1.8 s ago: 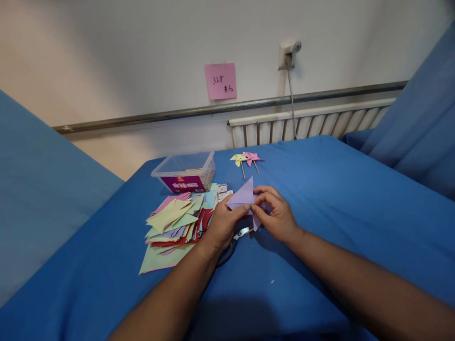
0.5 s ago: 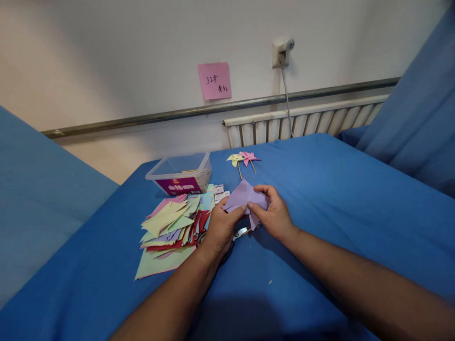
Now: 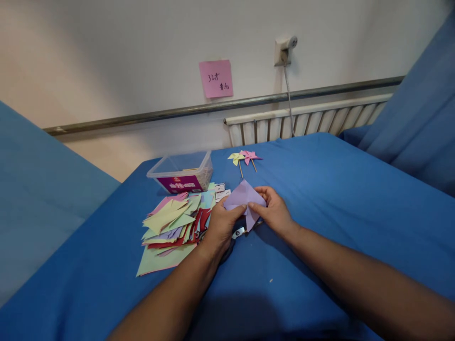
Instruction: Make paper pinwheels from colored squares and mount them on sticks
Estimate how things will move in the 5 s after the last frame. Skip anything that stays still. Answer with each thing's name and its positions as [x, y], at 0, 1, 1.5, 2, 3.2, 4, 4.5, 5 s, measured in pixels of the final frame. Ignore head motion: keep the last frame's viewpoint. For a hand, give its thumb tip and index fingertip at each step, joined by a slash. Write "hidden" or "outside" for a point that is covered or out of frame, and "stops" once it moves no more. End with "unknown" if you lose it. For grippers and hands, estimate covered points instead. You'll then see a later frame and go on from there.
left hand: [249, 205]/[242, 197] [247, 204]/[248, 199] stops
right hand: [249, 203]/[254, 192] [252, 201]/[253, 192] [251, 200]/[254, 193] [250, 201]/[253, 194] [248, 210]/[249, 211] [251, 209]/[254, 213] stops

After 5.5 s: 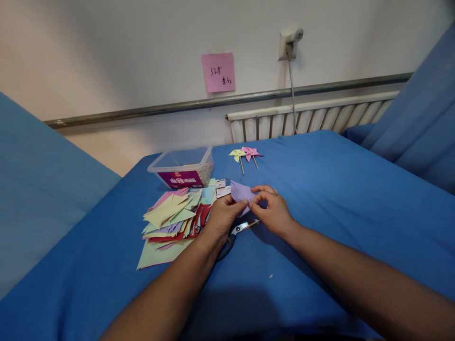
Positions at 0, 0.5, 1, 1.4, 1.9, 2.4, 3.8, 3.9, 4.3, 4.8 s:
purple paper pinwheel: [244, 196] [249, 202] [250, 208] [254, 196] [251, 198] [246, 197] [243, 200] stops
left hand: [251, 203]/[249, 198] [251, 206]/[250, 203] [251, 213]/[250, 212] [250, 199]/[246, 196] [252, 202]/[249, 199] [245, 198]/[243, 197] [246, 204]/[245, 200] [247, 204]/[245, 200] [247, 203]/[246, 198] [247, 201]/[245, 195]
right hand: [251, 203]/[254, 208] [252, 198]/[257, 180] [248, 209]/[250, 201] [256, 193]/[258, 190] [252, 197]/[255, 193] [257, 192]/[256, 186] [248, 206]/[251, 207] [249, 206]/[252, 206] [246, 208]/[247, 206] [247, 202]/[251, 206]

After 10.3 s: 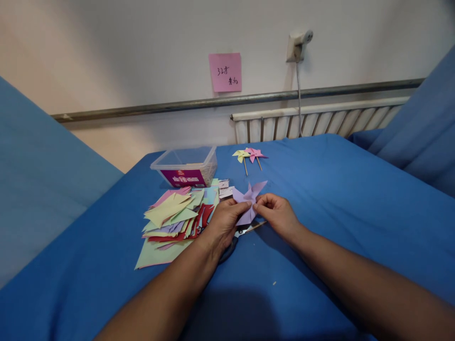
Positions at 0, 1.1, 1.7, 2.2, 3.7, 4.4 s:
left hand: [254, 205]/[252, 204] [256, 204]/[254, 200] [262, 207]/[259, 205] [258, 208]/[257, 205] [258, 207]/[254, 204] [243, 197]/[242, 192]
right hand: [254, 206]/[259, 210] [265, 198]/[266, 195] [257, 198]/[262, 204] [264, 190]/[268, 187] [255, 201]/[260, 194] [265, 207]/[260, 188]

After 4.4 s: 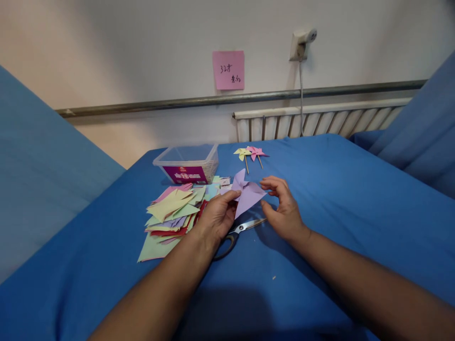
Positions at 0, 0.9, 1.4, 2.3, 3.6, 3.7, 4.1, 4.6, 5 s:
purple paper pinwheel: [245, 192] [244, 197] [247, 199] [250, 201] [251, 199] [251, 199] [251, 199] [248, 196] [249, 194]
left hand: [244, 193]/[243, 189] [247, 200]/[245, 197] [251, 201]/[250, 195] [257, 199]/[252, 200] [258, 201]/[253, 200] [258, 200]/[253, 200] [259, 201]/[253, 200] [253, 197]/[249, 192] [250, 194]/[248, 191]
right hand: [266, 203]/[261, 185] [256, 209]/[252, 207] [254, 211]/[255, 210] [259, 201]/[260, 204] [260, 201]/[261, 204] [260, 201]/[260, 204] [260, 203]/[260, 204] [258, 196]/[263, 185] [249, 208]/[250, 201]

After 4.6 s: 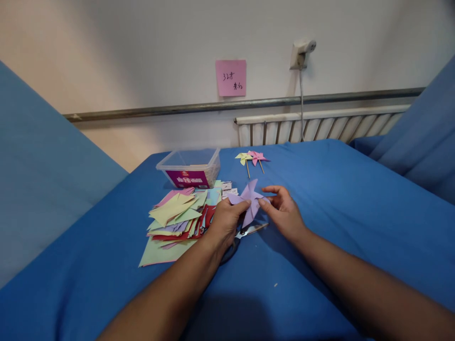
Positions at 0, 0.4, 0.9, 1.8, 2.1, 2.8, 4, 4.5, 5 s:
right hand: [260, 201]/[265, 191] [251, 213]/[252, 206] [253, 210]/[254, 209] [253, 209]/[257, 210] [257, 203]/[258, 206] [257, 204]/[259, 206] [256, 205]/[261, 208] [256, 205]/[259, 208] [256, 210]/[257, 204]

